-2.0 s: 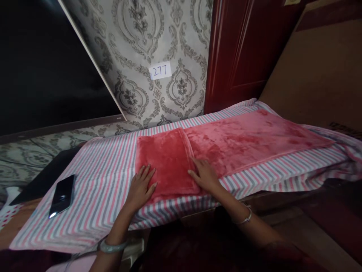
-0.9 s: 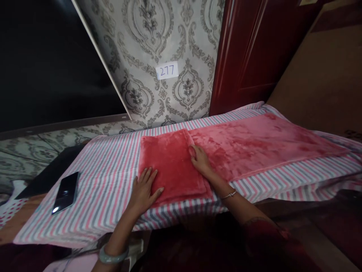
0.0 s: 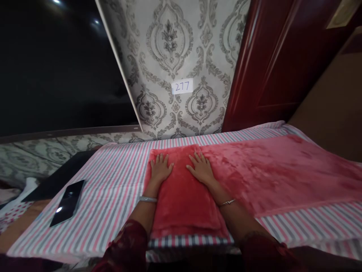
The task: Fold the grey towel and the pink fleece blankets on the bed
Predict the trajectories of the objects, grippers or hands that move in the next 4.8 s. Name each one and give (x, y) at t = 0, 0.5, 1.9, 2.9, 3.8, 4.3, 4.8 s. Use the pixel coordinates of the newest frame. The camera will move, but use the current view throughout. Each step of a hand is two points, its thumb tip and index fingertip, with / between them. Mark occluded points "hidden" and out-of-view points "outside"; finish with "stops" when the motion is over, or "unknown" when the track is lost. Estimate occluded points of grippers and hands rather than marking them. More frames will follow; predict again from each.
pink fleece blanket: (235, 181) (225, 184) (212, 183) (192, 181) (196, 179) (176, 179) (188, 169)
left hand: (172, 163)/(167, 155) (173, 166)/(169, 158) (149, 214)/(144, 195) (82, 217)/(84, 202) (159, 223)/(166, 205) (162, 195)/(165, 182) (192, 167)/(191, 157)
right hand: (187, 165)/(190, 156) (190, 167)/(191, 157) (179, 160)/(173, 152) (142, 155)/(143, 147) (167, 156)/(165, 152) (176, 167)/(172, 161) (322, 172)/(332, 165)

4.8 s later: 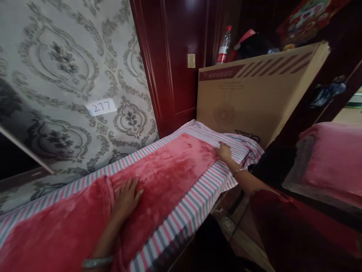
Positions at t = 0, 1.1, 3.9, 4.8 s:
pink fleece blanket: (136, 193) (131, 201) (107, 221) (109, 224)
left hand: (138, 189)/(137, 179) (141, 193)/(139, 183) (133, 166)/(127, 159) (162, 184)/(157, 172)
right hand: (215, 148)/(217, 142) (208, 144)/(212, 145) (154, 218)/(145, 214) (193, 183)/(189, 169)

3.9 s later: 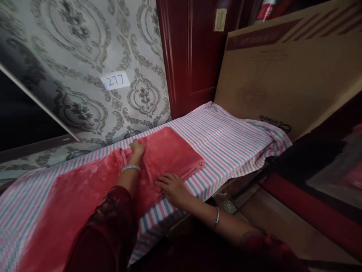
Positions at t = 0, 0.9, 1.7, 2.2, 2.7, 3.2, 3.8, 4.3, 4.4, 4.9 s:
left hand: (144, 143)/(138, 136) (170, 162)/(166, 151) (169, 161)/(165, 151) (169, 162)/(165, 151) (169, 162)/(165, 151) (171, 164)/(165, 151) (171, 177)/(169, 165) (157, 179)/(163, 175) (149, 163)/(154, 158) (152, 149)/(145, 143)
right hand: (161, 189)/(153, 184) (201, 165)/(197, 152) (201, 165)/(197, 151) (200, 162)/(198, 150) (207, 162)/(196, 152) (206, 164)/(196, 151) (185, 159)/(178, 150) (167, 173)/(163, 164) (162, 168)/(158, 160) (155, 182)/(148, 168)

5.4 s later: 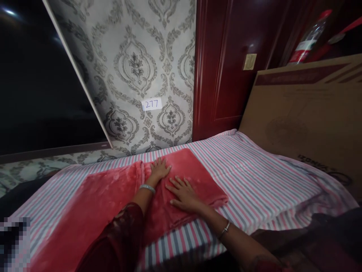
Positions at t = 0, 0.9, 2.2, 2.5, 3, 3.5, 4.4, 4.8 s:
left hand: (170, 165)/(165, 160) (178, 166)/(170, 159) (183, 172)/(177, 163) (188, 194)/(183, 176) (182, 208)/(185, 196) (141, 178)/(137, 177) (145, 168)/(143, 167) (142, 165)/(142, 166)
right hand: (169, 203)/(165, 186) (178, 161)/(179, 155) (190, 177)/(191, 167) stops

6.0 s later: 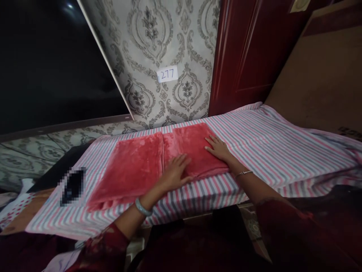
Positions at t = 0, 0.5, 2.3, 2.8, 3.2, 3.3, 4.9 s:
pink fleece blanket: (162, 162) (162, 160) (146, 167) (138, 168) (141, 169) (142, 169) (133, 163)
left hand: (192, 177)/(191, 160) (186, 174)/(194, 169) (162, 169)/(162, 155) (116, 167)/(122, 162) unknown
right hand: (204, 147)/(205, 139) (223, 151)/(222, 142) (163, 136)/(158, 116) (131, 174)/(123, 168) (185, 155)/(185, 152) (185, 155)/(185, 152) (163, 161)/(161, 145)

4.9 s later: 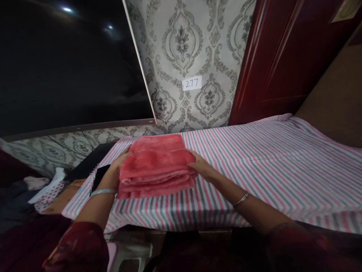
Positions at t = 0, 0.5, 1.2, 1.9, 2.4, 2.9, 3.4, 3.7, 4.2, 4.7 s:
pink fleece blanket: (157, 164) (205, 169) (203, 165) (211, 178) (203, 119) (196, 164) (196, 164) (196, 163) (194, 162) (199, 163)
left hand: (140, 148)/(138, 144) (181, 192)/(182, 189) (170, 163)/(166, 164) (157, 161)/(157, 144) (148, 120)/(144, 104) (161, 175)/(158, 171) (167, 184)/(164, 182) (165, 182)/(162, 182) (163, 185)/(160, 187) (164, 184)/(161, 184)
right hand: (187, 165)/(183, 149) (235, 152)/(229, 147) (239, 208)/(239, 182) (303, 183)/(291, 160) (277, 111)/(276, 91) (252, 177)/(246, 168) (243, 175)/(241, 172) (249, 172)/(247, 173) (249, 184)/(247, 183) (243, 186)/(246, 185)

